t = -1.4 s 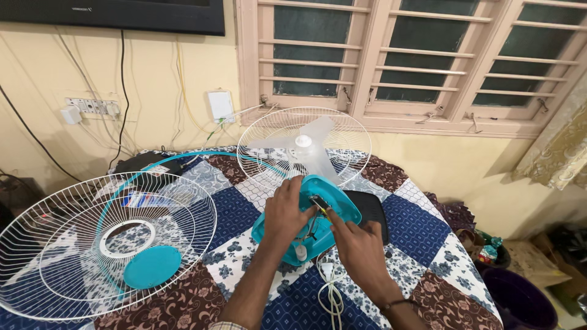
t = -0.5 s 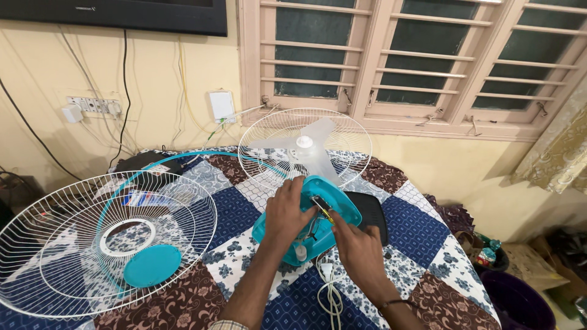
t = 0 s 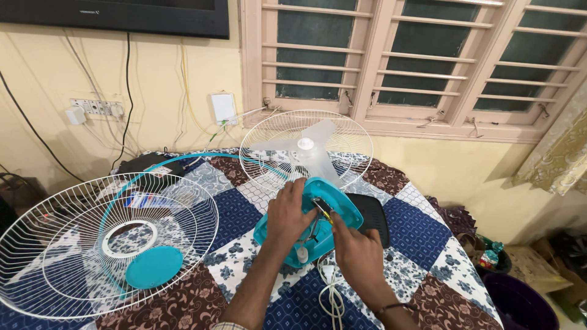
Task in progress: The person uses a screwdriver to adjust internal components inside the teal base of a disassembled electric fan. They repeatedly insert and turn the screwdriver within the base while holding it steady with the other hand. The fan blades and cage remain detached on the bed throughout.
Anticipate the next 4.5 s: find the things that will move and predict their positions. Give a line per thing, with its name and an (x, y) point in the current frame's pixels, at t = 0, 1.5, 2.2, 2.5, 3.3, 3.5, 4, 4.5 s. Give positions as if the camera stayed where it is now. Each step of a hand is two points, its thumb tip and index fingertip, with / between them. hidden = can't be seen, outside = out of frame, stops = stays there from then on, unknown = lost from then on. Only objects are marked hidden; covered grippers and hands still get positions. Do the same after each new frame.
left hand: (319, 212)/(304, 181) (319, 213)/(301, 180) (319, 210)/(300, 181) (320, 210)/(300, 180) (319, 222)/(302, 179) (321, 220)/(302, 179) (317, 218)/(302, 178) (306, 220)/(295, 176)
right hand: (335, 232)/(333, 214) (334, 226)/(340, 216) (329, 230)/(330, 215) (331, 225)/(332, 212) (326, 223)/(329, 213) (325, 223)/(328, 218) (327, 231)/(330, 220) (331, 232)/(334, 216)

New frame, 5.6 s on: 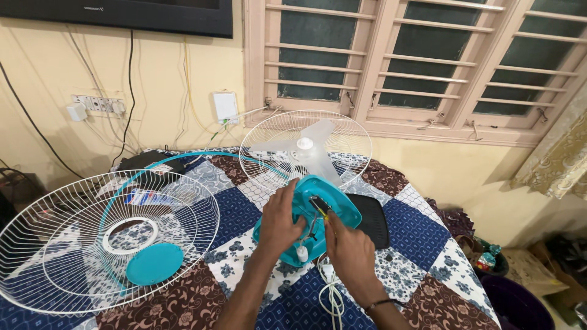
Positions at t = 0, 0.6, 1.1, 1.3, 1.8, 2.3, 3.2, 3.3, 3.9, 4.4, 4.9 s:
yellow-handled screwdriver: (326, 217) (318, 219) (315, 224) (322, 229) (331, 218) (326, 218) (324, 218) (322, 216) (319, 224) (323, 227) (335, 223)
left hand: (302, 219)/(294, 180) (295, 214)/(291, 183) (295, 214)/(287, 183) (298, 212)/(287, 183) (315, 206)/(300, 171) (315, 207)/(303, 172) (318, 207)/(305, 172) (318, 207)/(307, 173) (316, 209)/(311, 174) (312, 206)/(311, 173) (313, 205)/(310, 170)
right hand: (325, 226)/(328, 213) (322, 221)/(310, 227) (324, 225)/(308, 225) (329, 231)/(317, 237) (328, 222)/(331, 211) (324, 223)/(325, 213) (323, 223)/(326, 216) (322, 221)/(326, 222) (323, 226)/(312, 231) (332, 228)/(316, 229) (333, 227)/(335, 215)

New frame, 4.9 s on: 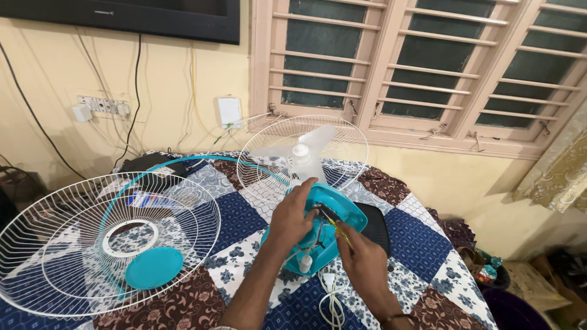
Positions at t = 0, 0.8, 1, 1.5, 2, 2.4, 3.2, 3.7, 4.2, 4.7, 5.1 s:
yellow-handled screwdriver: (338, 231) (332, 227) (330, 226) (328, 225) (329, 228) (331, 236) (333, 227) (333, 227) (331, 226) (325, 229) (326, 234)
right hand: (336, 236)/(338, 224) (332, 234)/(333, 221) (332, 234)/(332, 220) (330, 233)/(331, 221) (336, 229)/(322, 232) (339, 235)/(321, 237) (337, 240)/(336, 220) (335, 235)/(336, 219) (333, 233)/(333, 221) (330, 234)/(317, 234) (335, 236)/(320, 234)

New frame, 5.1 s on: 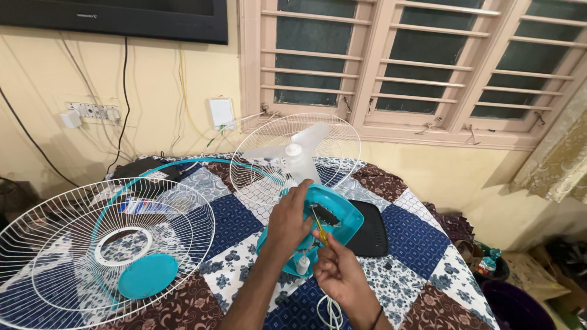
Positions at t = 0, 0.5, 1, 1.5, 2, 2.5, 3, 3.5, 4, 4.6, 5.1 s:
table fan with teal base: (314, 219) (314, 220) (314, 219) (314, 219) (315, 218) (316, 218) (315, 218) (313, 218) (300, 220) stops
yellow-handled screwdriver: (322, 234) (345, 220) (326, 220) (325, 219) (324, 217) (330, 221) (326, 227) (332, 235) (348, 242) (344, 240) (339, 239)
left hand: (311, 219)/(309, 180) (323, 222)/(311, 180) (317, 217)/(306, 179) (318, 216)/(308, 180) (314, 215)/(309, 180) (316, 214)/(311, 180) (315, 214)/(310, 180) (310, 213)/(304, 180) (288, 217)/(272, 184) (312, 236)/(313, 215) (310, 220)/(308, 216)
right hand: (331, 235)/(317, 233) (349, 222)/(338, 222) (333, 236)/(329, 218) (335, 233)/(330, 216) (330, 228)/(326, 212) (333, 222)/(330, 220) (332, 229)/(319, 232) (340, 237)/(326, 238) (355, 247)/(346, 245) (341, 245)/(338, 243) (335, 241)/(332, 238)

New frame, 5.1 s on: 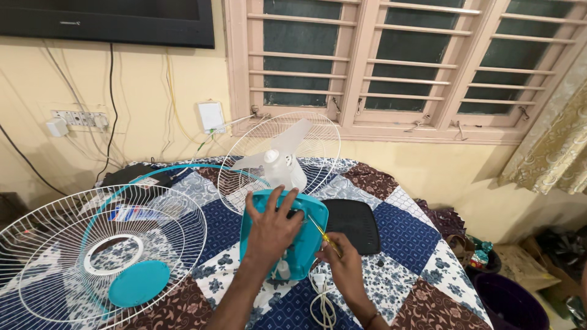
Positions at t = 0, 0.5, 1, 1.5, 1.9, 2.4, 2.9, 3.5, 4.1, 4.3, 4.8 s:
yellow-handled screwdriver: (327, 240) (327, 255) (333, 256) (349, 268) (358, 267) (369, 267) (381, 266) stops
small metal screw: hidden hidden hidden hidden hidden hidden hidden hidden (365, 255) (364, 254) (353, 241)
left hand: (299, 222)/(297, 218) (297, 223)/(294, 215) (295, 229)/(290, 207) (308, 272)/(309, 260) (336, 273)/(337, 257) (357, 266)/(358, 254) (363, 271)/(367, 259) (373, 273)/(373, 262) (368, 256)/(365, 253) (364, 251)/(363, 250) (354, 242)/(352, 241)
right hand: (325, 242)/(322, 239) (325, 254)/(324, 250) (334, 257)/(334, 253) (345, 267)/(347, 268) (343, 277)/(347, 278) (371, 278)/(368, 273) (392, 277)/(390, 271) (393, 277)/(392, 271) (386, 276)/(385, 268) (393, 274)/(391, 267) (392, 260)/(391, 256)

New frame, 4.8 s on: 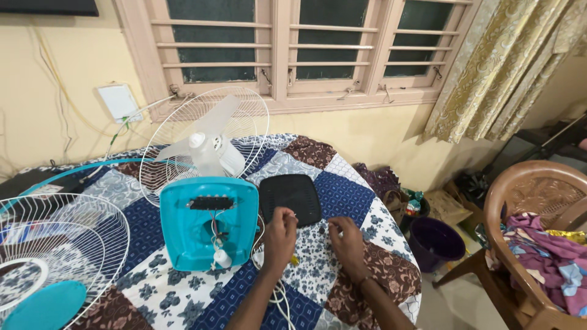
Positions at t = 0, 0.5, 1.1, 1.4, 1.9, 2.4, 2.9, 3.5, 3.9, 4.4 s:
small metal screw: (291, 215) (293, 218) (297, 215) (287, 226) (292, 229) (268, 230) (244, 228) (244, 226) (240, 220) (240, 211)
left hand: (292, 215)/(291, 214) (296, 218)/(295, 217) (297, 213)/(294, 219) (288, 225)/(285, 229) (262, 232)/(263, 223) (191, 208)/(179, 190) (203, 216)/(194, 171) (229, 216)/(224, 172) (226, 214)/(220, 176) (225, 212)/(219, 177)
right hand: (332, 225)/(330, 221) (330, 221)/(328, 218) (303, 223)/(298, 214) (294, 234)/(289, 227) (293, 230)/(292, 227) (270, 231)/(269, 228) (245, 231)/(244, 228) (246, 228)/(245, 225) (243, 222)/(240, 220) (243, 212)/(242, 210)

